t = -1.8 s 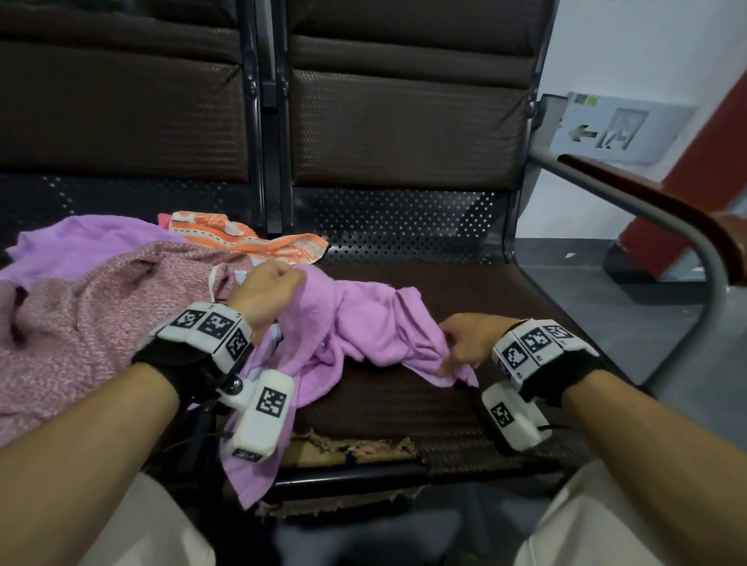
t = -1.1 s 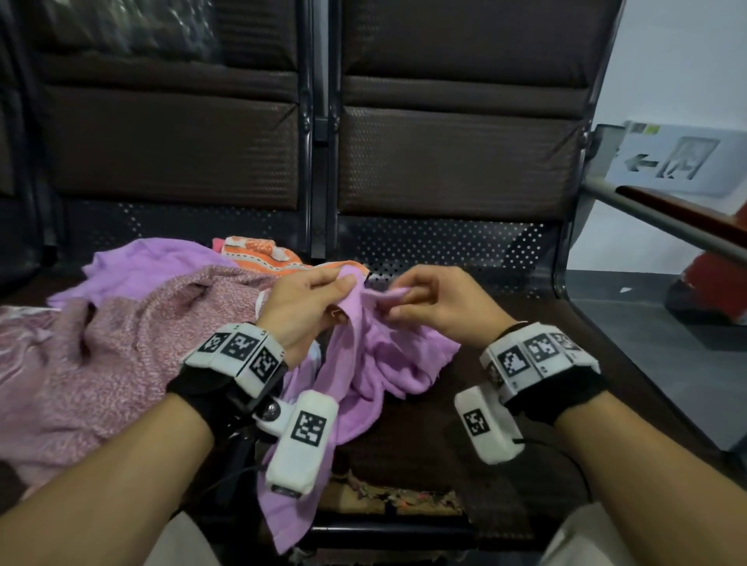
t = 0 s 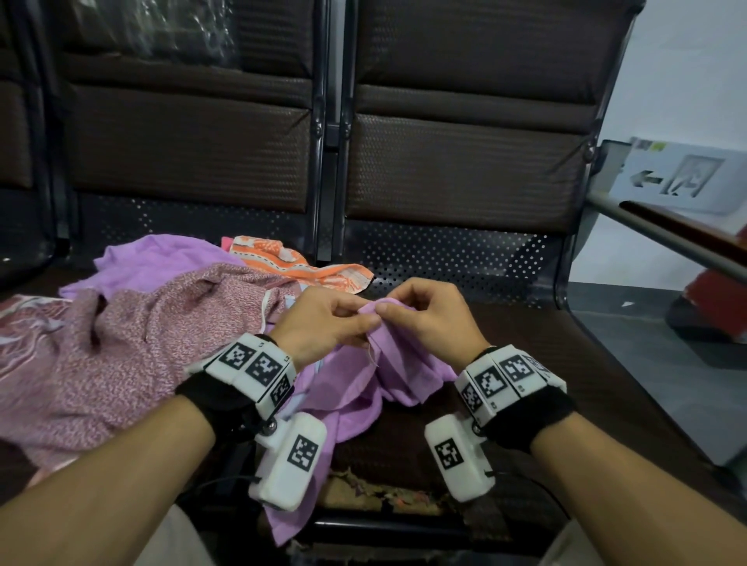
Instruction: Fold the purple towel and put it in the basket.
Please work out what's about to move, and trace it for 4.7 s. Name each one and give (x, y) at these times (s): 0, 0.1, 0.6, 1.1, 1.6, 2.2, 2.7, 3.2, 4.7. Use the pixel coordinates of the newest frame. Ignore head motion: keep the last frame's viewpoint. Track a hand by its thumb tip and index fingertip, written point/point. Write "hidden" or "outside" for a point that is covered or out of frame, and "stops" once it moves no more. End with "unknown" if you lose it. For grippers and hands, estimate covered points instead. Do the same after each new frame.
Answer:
purple towel: (365, 371) (366, 372) (334, 370) (329, 381) (333, 399) (376, 295) (389, 350) (384, 377) (378, 424)
left hand: (379, 319)/(389, 306) (376, 316)/(385, 307) (299, 293)/(314, 303) (236, 285)/(240, 295) (252, 307)/(268, 301) (176, 112)/(195, 86) (206, 149)/(231, 135) (288, 254)/(293, 238) (389, 320)/(405, 321)
right hand: (378, 306)/(384, 308) (378, 308)/(385, 309) (421, 404)/(448, 389) (457, 369)/(450, 327) (464, 359)/(479, 360) (627, 121)/(636, 119) (561, 184)/(576, 181) (515, 269)/(515, 266) (388, 337)/(413, 324)

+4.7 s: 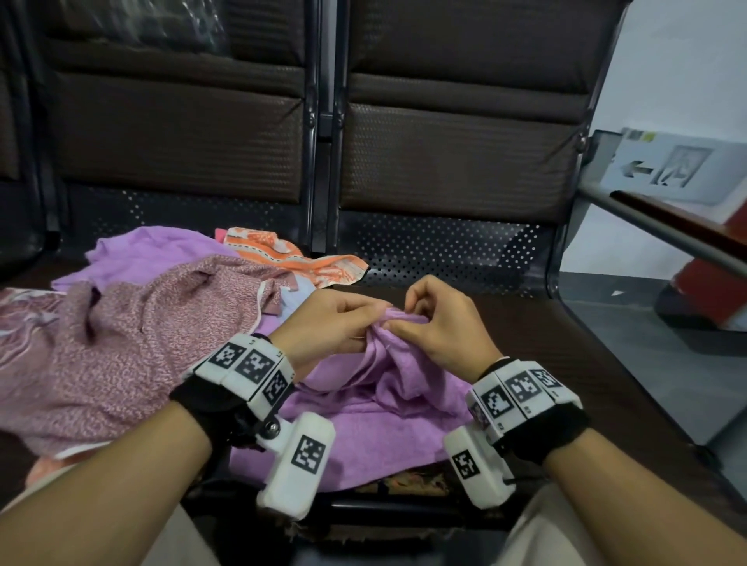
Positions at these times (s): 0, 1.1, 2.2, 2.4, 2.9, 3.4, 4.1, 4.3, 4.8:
purple towel: (373, 408) (337, 472) (456, 150) (496, 128) (433, 523) (419, 432) (427, 437) (424, 436) (405, 399)
left hand: (384, 308)/(399, 309) (354, 278)/(351, 277) (351, 44)/(354, 54) (359, 133)/(369, 142) (358, 407)/(376, 409) (370, 363)/(375, 343) (379, 461)/(390, 420) (362, 416)/(376, 409) (353, 377)/(355, 372)
right hand: (382, 325)/(407, 312) (396, 350)/(395, 343) (524, 31)/(513, 37) (530, 140)/(521, 138) (487, 405)/(489, 419) (460, 386)/(475, 365) (478, 438)/(453, 423) (465, 481)/(452, 434) (452, 383)/(453, 377)

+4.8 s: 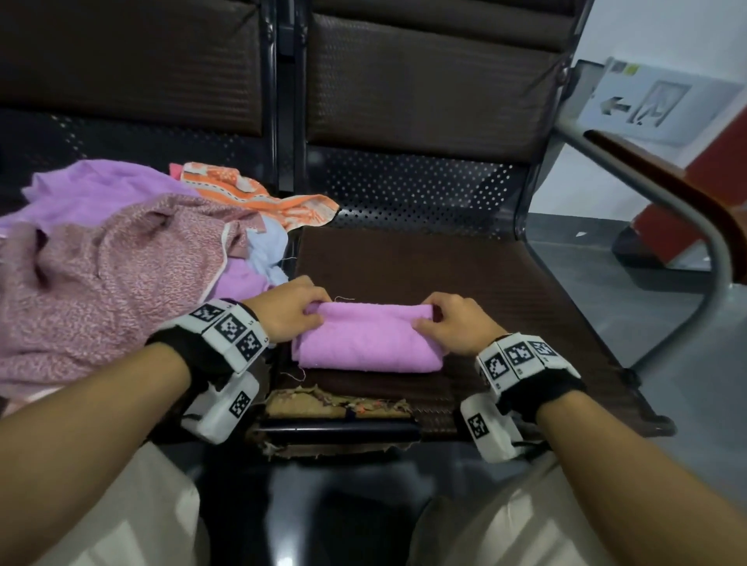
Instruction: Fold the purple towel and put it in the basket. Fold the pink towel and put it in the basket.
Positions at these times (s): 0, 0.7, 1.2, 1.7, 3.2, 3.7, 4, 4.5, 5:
purple towel: (369, 337) (364, 355) (650, 349) outside outside hidden hidden hidden hidden
pink speckled towel with leaf border: (105, 289) (105, 289) (105, 289) (105, 289) (105, 289) (105, 289) (79, 280) (141, 268) (327, 274)
left hand: (323, 317)/(324, 313) (357, 359)/(346, 272) (471, 289)/(446, 268) outside/(708, 440) (508, 291)/(521, 294) (150, 284)/(158, 275) (177, 291)/(161, 292) (253, 258)/(242, 264) (319, 254)/(323, 260)
right hand: (417, 321)/(418, 315) (386, 319)/(398, 304) (557, 218)/(590, 187) outside (507, 292)/(496, 288) (220, 271)/(231, 262) (205, 286)/(205, 279) (305, 212)/(308, 224) (449, 191)/(449, 196)

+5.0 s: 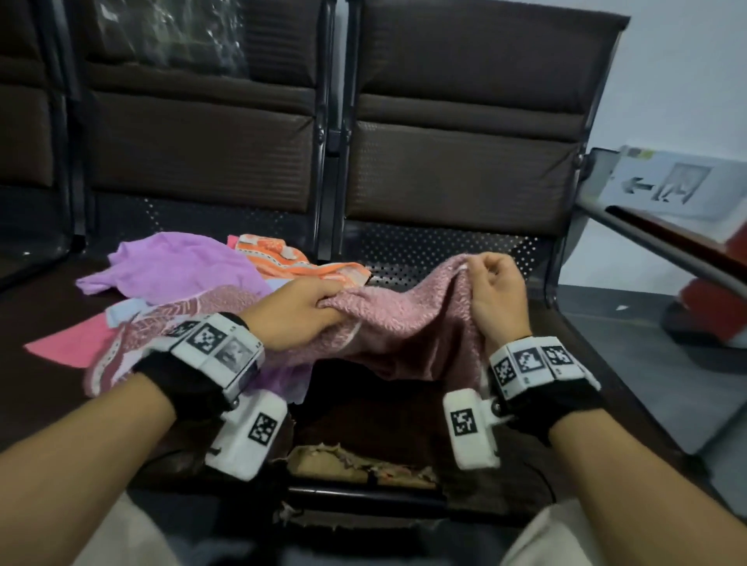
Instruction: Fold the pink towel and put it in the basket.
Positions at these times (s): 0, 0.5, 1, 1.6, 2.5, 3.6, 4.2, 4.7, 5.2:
pink speckled towel with leaf border: (356, 327) (329, 360) (372, 332) (367, 385) (381, 381) (349, 381) (343, 393) (378, 342) (376, 356)
left hand: (350, 309)/(353, 315) (367, 311)/(364, 322) (375, 307)/(375, 294) (357, 315)/(362, 299) (391, 395)/(387, 396) (324, 288)/(349, 276) (354, 300)/(361, 291) (347, 293)/(352, 290) (340, 316)/(341, 301)
right hand: (472, 256)/(472, 260) (375, 345)/(375, 338) (415, 288)/(396, 289) (429, 303)/(430, 298) (440, 329)/(435, 311) (360, 309)/(354, 289) (337, 341)/(334, 335) (461, 238)/(451, 249) (455, 256)/(450, 258)

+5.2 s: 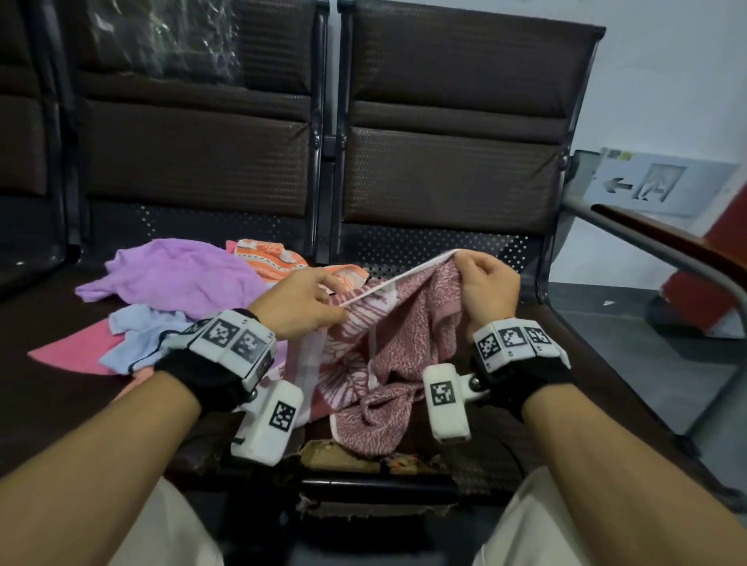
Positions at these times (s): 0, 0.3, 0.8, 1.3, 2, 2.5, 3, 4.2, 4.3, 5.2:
pink speckled towel with leaf border: (383, 350) (377, 350) (377, 357) (375, 370) (378, 377) (364, 367) (362, 384) (388, 379) (388, 379) (348, 347)
left hand: (348, 312)/(349, 298) (337, 286)/(334, 288) (331, 255)/(342, 263) (355, 288)/(357, 294) (385, 298)/(390, 308) (320, 269)/(337, 278) (334, 294)/(345, 299) (381, 296)/(404, 314) (389, 286)/(405, 314) (251, 245)/(275, 260)
right hand: (455, 253)/(451, 255) (446, 270)/(447, 266) (399, 294)/(412, 300) (401, 267)/(395, 276) (391, 286)/(396, 286) (381, 337)/(404, 341) (402, 378)/(394, 363) (384, 319)/(395, 322) (383, 320)/(397, 324) (446, 351)/(471, 356)

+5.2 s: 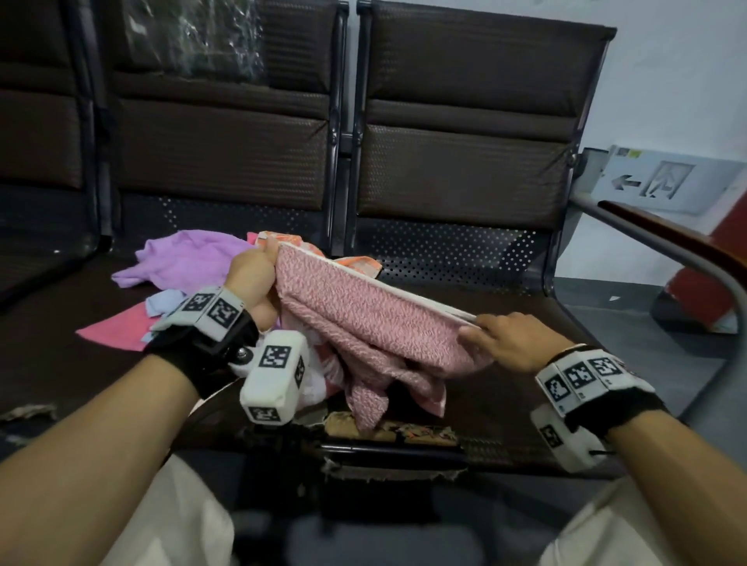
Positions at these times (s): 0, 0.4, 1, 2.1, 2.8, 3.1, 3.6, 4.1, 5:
pink speckled towel with leaf border: (368, 329) (376, 353) (422, 271) (402, 334) (398, 349) (403, 353) (408, 345) (412, 334) (432, 211)
left hand: (282, 236)/(301, 250) (292, 257)/(310, 274) (292, 57)/(311, 103) (340, 226)/(345, 251) (381, 263)/(386, 265) (398, 265)/(404, 272) (368, 265)/(382, 273) (368, 222)/(379, 238) (368, 148)/(378, 145)
right hand: (457, 335)/(479, 340) (485, 333)/(474, 332) (611, 60)/(608, 83) (460, 253)/(447, 248) (402, 279)/(406, 278) (402, 278)/(407, 277) (422, 312)/(448, 310) (444, 271)/(458, 277) (506, 161)/(492, 158)

